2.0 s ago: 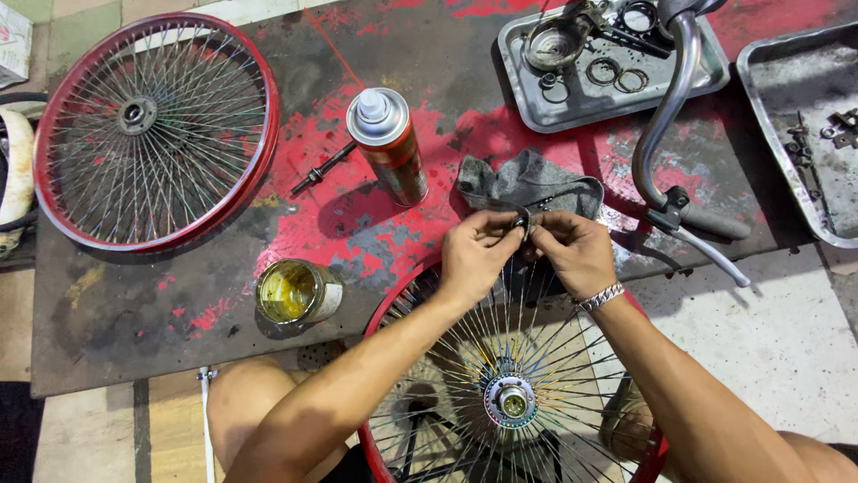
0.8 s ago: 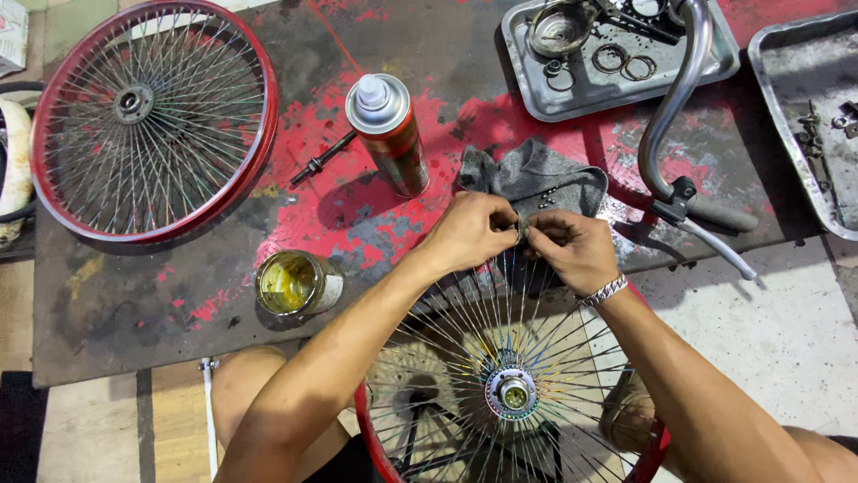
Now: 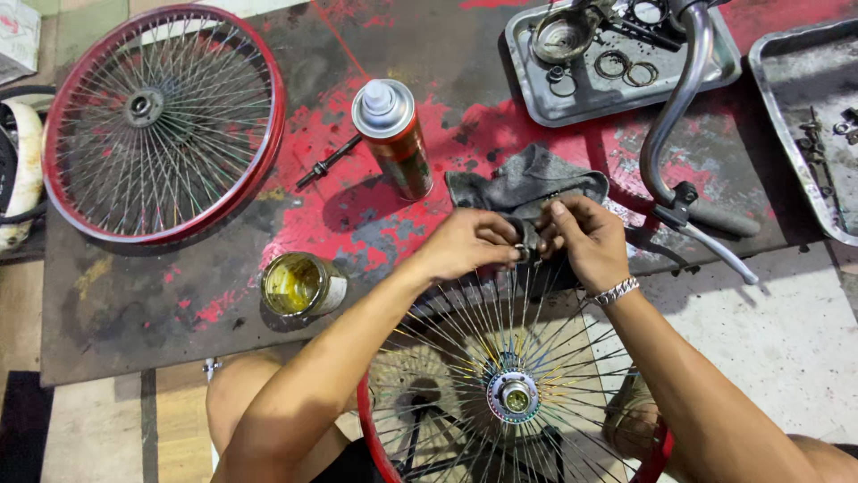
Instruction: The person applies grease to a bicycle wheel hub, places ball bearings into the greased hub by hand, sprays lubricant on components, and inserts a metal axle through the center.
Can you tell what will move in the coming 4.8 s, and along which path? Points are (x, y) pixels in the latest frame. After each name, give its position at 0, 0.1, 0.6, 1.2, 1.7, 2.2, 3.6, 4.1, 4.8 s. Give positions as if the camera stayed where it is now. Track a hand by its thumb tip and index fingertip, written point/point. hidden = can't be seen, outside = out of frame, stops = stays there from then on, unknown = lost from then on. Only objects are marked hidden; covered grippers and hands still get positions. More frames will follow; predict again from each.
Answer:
small black cone nut: (520, 251) (516, 244) (518, 243) (561, 221) (550, 228) hidden hidden (530, 229) hidden
left hand: (518, 253)/(521, 239) (502, 244)/(510, 231) (505, 249)/(510, 222) (493, 242)/(490, 209) (486, 230)/(484, 221) (509, 226)/(508, 209) (510, 222)/(510, 219) (501, 223)/(500, 210) (515, 238)/(520, 223)
right hand: (555, 208)/(544, 211) (565, 203)/(555, 201) (543, 262)/(537, 239) (575, 229)/(570, 227) (569, 226)/(549, 219) (543, 219)/(534, 221) (510, 249)/(512, 232) (539, 240)/(539, 220) (544, 231)/(538, 235)

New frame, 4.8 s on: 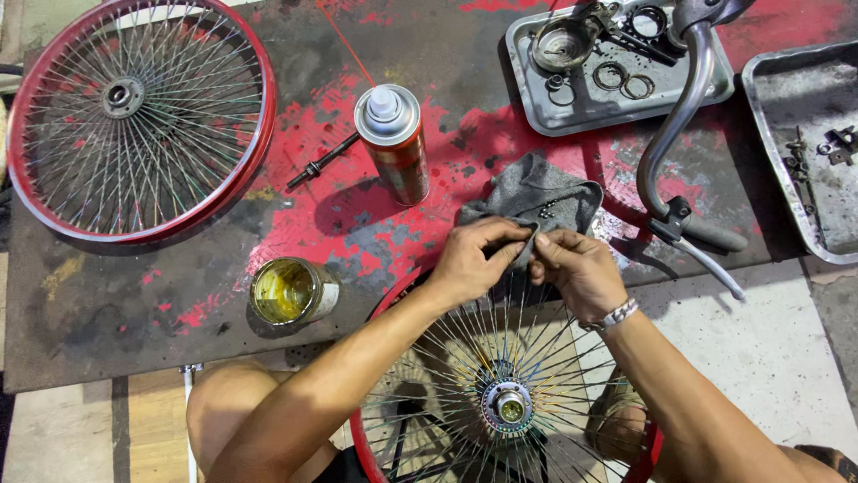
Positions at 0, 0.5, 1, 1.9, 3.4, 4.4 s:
small black cone nut: hidden hidden (528, 248) (518, 257) (605, 357) (570, 461)
gray rag: (536, 199) (532, 199) (536, 197) (528, 195) (534, 229) (534, 229)
black metal axle: (323, 161) (323, 161) (323, 161) (323, 161) (348, 154) (365, 474)
left hand: (520, 247)/(525, 231) (513, 254)/(521, 240) (501, 227)/(505, 212) (473, 209)/(468, 211) (322, 196)/(305, 187) (288, 453)/(294, 432)
right hand: (547, 240)/(540, 244) (545, 244)/(538, 250) (543, 252)/(529, 244) (535, 264)/(523, 250) (628, 366)/(597, 345) (517, 465)/(565, 414)

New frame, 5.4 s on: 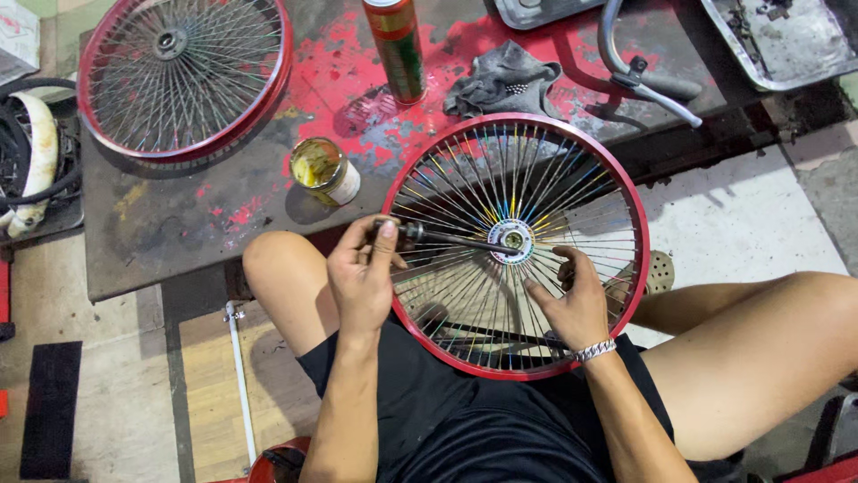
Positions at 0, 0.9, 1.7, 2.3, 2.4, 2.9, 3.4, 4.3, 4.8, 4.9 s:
small black cone nut: (566, 274) hidden hidden hidden hidden hidden hidden hidden (608, 307) (605, 307)
black metal axle: (449, 239) (421, 242) (346, 289) (444, 244) (450, 244) (460, 233) (465, 233) (495, 237) stops
red bicycle wheel with multicolored spokes: (511, 240) (516, 231) (547, 225) (610, 211) (609, 210) (607, 211) (590, 217) (549, 224) stops
left hand: (390, 226)/(395, 220) (362, 239)/(370, 236) (225, 304)/(249, 288) (360, 253)/(372, 244) (368, 250)/(379, 241) (384, 239)/(395, 231) (386, 240)/(396, 232) (431, 242)/(441, 233) stops
right hand: (530, 281)/(557, 252) (502, 292)/(562, 257) (573, 294)/(592, 259) (630, 282)/(625, 276) (629, 283)/(623, 282) (638, 286)/(623, 283) (609, 301)/(612, 269) (583, 292)/(586, 263) stops

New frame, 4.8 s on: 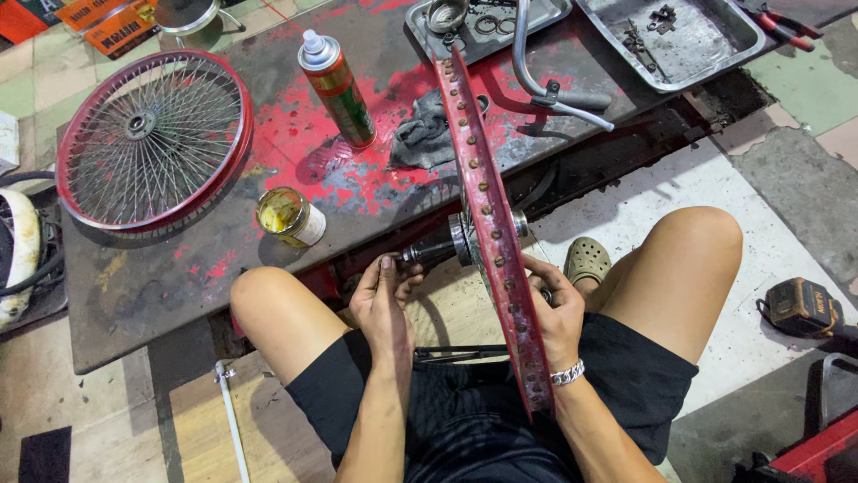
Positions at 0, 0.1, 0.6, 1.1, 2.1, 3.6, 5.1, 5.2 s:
small black cone nut: (546, 294) (543, 295) (540, 295) (529, 301) (507, 312) (500, 286) hidden hidden
black metal axle: (440, 248) (439, 247) (486, 234) (487, 234) (462, 251) (458, 274) stops
red bicycle wheel with multicolored spokes: (489, 235) (486, 234) (480, 235) (492, 234) (445, 265) (451, 280) stops
left hand: (385, 261)/(394, 253) (385, 261)/(394, 254) (415, 256)/(419, 251) (429, 251)/(437, 251) (405, 293)/(408, 280) (404, 310)/(414, 294) stops
right hand: (521, 283)/(521, 258) (520, 284)/(520, 257) (515, 291)/(517, 261) (524, 286)/(523, 262) (478, 321)/(485, 280) (476, 298)/(458, 253) (491, 273)/(454, 255) (486, 273)/(450, 260)

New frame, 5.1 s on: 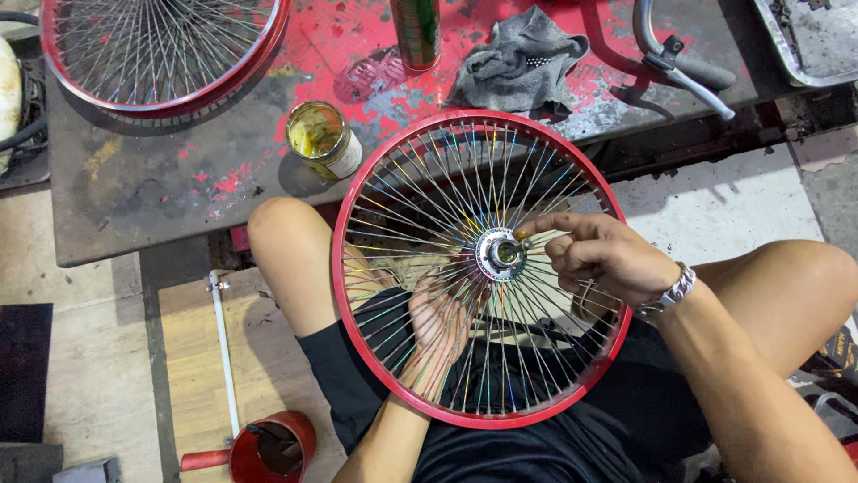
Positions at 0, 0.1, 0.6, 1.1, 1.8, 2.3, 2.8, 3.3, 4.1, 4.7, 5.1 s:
black metal axle: (507, 251) (507, 252) (505, 252) (511, 255) (520, 266) (521, 263) (518, 266) (526, 267) (516, 271) (509, 272) (528, 301)
red bicycle wheel with multicolored spokes: (496, 255) (495, 256) (497, 255) (499, 258) (513, 271) (515, 264) (513, 266) (520, 267) (506, 272) (501, 271) (501, 299)
left hand: (435, 274)/(457, 262) (434, 273)/(459, 262) (432, 274)/(460, 262) (439, 277)/(457, 264) (439, 286)/(449, 273) (447, 287)/(457, 275) (452, 283)/(463, 272) (455, 285)/(467, 272) (456, 290)/(474, 279) (444, 287)/(456, 275) (444, 301)/(457, 285)
right hand: (569, 270)/(523, 235) (564, 270)/(518, 240) (553, 280)/(510, 239) (589, 275)/(535, 238) (432, 171)/(367, 109) (361, 169)/(333, 142) (372, 183)/(351, 158) (369, 180)/(363, 165) (412, 109)/(376, 164) (626, 145)/(603, 143) (597, 202)/(571, 207)

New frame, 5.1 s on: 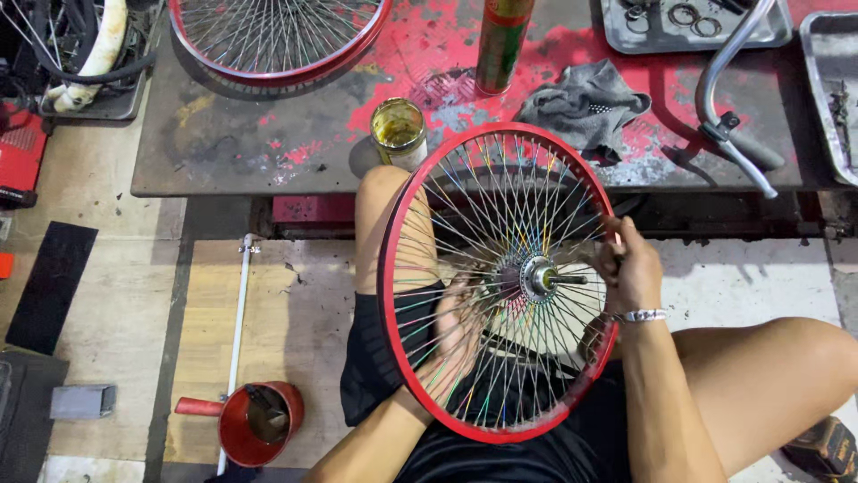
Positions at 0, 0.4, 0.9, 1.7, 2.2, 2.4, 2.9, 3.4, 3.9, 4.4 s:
small black cone nut: hidden hidden (612, 259) (609, 264) (737, 240) (812, 225) (671, 97) hidden hidden hidden
black metal axle: (550, 278) (565, 296) (550, 329) (525, 286) (546, 264) stops
red bicycle wheel with multicolored spokes: (523, 278) (534, 291) (518, 317) (521, 280) (567, 268) (550, 218) stops
open jar of yellow grease: (399, 133) (399, 133) (399, 133) (391, 136) (392, 131) (401, 112) (512, 88) (497, 84) (459, 66) (442, 69)
left hand: (464, 280)/(480, 268) (470, 301)/(481, 279) (432, 348)/(437, 316) (418, 156)/(350, 118) (421, 151)/(349, 111) (435, 136)/(354, 84) (535, 145)/(456, 24) (512, 130)/(439, 24) (476, 108)/(403, 20) (461, 103)/(392, 30)
right hand: (624, 219)/(599, 221) (630, 212)/(599, 216) (606, 208)/(584, 192) (608, 207)/(577, 198) (738, 247)/(716, 230) outside (642, 67)/(577, 12) (620, 94)/(557, 40) (604, 114)/(568, 45) (564, 160)/(506, 71)

